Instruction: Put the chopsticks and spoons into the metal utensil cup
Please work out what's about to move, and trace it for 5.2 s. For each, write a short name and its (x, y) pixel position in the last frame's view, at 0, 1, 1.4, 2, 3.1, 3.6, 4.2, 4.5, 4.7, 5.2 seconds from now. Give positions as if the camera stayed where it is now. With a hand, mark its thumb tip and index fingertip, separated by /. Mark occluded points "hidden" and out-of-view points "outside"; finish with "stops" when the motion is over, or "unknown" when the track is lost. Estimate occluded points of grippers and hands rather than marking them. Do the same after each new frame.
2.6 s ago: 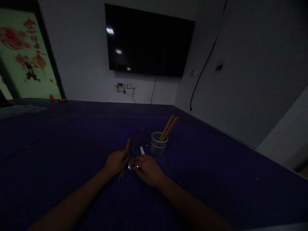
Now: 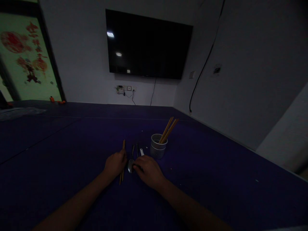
pair of wooden chopsticks: (123, 162) (123, 148) (150, 158) (184, 136) (173, 135) stops
metal spoon: (131, 160) (131, 160) (131, 160) (131, 160) (131, 160) (131, 160) (131, 159) (132, 158) (130, 158) (133, 153)
left hand: (125, 157)/(124, 157) (124, 153)/(126, 153) (139, 172)/(141, 174) (130, 154)/(131, 156) (133, 157)/(130, 162) (133, 159)/(128, 165) (132, 162)/(129, 167) (132, 162)/(129, 166) (133, 159)/(129, 165) (134, 158)/(131, 165)
right hand: (134, 167)/(132, 167) (138, 160)/(134, 154) (142, 159)/(138, 160) (183, 134)/(176, 136) (174, 136)/(186, 132) (135, 166)/(132, 164) (136, 164)/(134, 165) stops

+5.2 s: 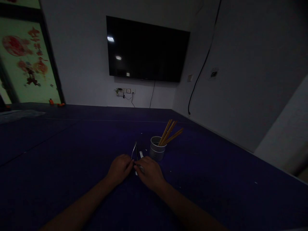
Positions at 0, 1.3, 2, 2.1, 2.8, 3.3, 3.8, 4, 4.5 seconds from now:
metal spoon: (132, 156) (166, 153) (164, 146) (163, 146) (162, 145) hidden hidden hidden hidden
white ceramic soup spoon: (142, 156) (142, 156) (142, 156) (142, 156) (142, 156) (142, 156) (142, 156) (143, 163) (143, 162)
left hand: (133, 160)/(131, 168) (138, 168)/(134, 172) (138, 168)/(133, 174) (138, 168)/(133, 174) (139, 169)/(134, 174) (138, 170)/(134, 174) (137, 168)/(135, 170) (138, 170)/(138, 167) (139, 172)/(139, 166)
right hand: (136, 166)/(134, 167) (161, 150)/(156, 147) (161, 144)/(158, 148) (160, 144)/(158, 147) (159, 145)/(160, 142) (144, 161)/(142, 156) (141, 165)/(140, 165) (141, 167)/(142, 163) (142, 165)/(144, 164)

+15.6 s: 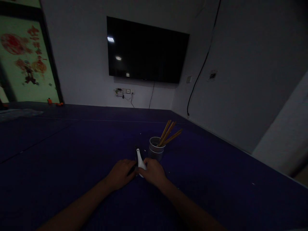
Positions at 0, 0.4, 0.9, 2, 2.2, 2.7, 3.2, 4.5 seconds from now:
white ceramic soup spoon: (141, 163) (140, 160) (139, 162) (139, 165) (138, 161) (154, 150) (167, 142) (161, 145)
left hand: (137, 172)/(137, 169) (138, 172)/(137, 169) (139, 173)/(136, 169) (140, 175)/(145, 168) (137, 171)/(144, 164) (137, 170)/(142, 163) (138, 170)/(138, 167) (138, 172)/(143, 167)
right hand: (139, 169)/(143, 167) (139, 167)/(141, 168) (142, 164)/(138, 162) (146, 163)/(139, 158) (143, 166)/(136, 157) (153, 156)/(150, 152) (167, 142)/(161, 147) (159, 144)/(159, 142)

